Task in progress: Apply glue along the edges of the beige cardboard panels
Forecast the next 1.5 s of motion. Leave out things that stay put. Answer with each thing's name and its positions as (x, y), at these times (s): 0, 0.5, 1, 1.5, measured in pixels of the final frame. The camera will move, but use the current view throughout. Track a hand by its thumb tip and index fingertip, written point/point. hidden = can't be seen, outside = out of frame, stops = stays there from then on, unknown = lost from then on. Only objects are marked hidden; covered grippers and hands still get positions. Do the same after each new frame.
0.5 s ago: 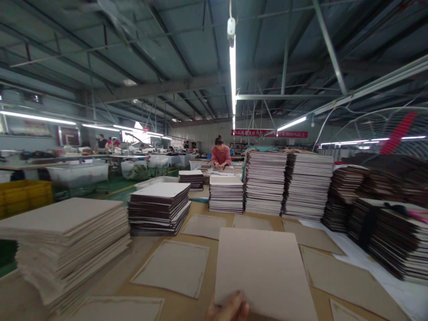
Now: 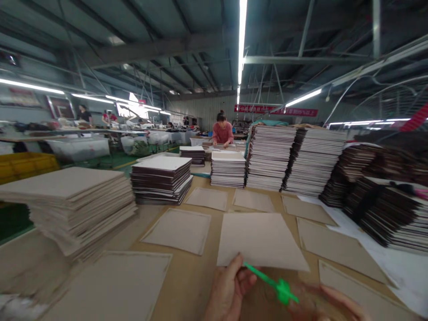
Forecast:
beige cardboard panel: (259, 240) (272, 247) (280, 250) (280, 251)
left hand: (245, 256)/(244, 259) (253, 266)/(257, 263) (262, 273)/(264, 264) (263, 274)/(268, 270)

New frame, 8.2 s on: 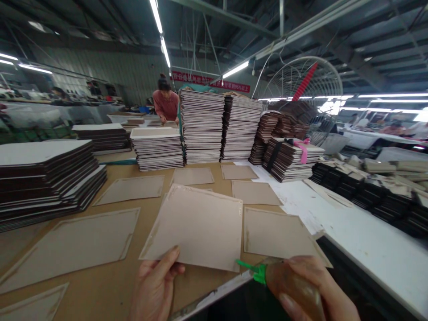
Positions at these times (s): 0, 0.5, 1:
glue bottle with green nozzle: (292, 287) (292, 279) (308, 286)
right hand: (287, 291)/(291, 267) (291, 288)/(293, 265) (305, 287)/(306, 263)

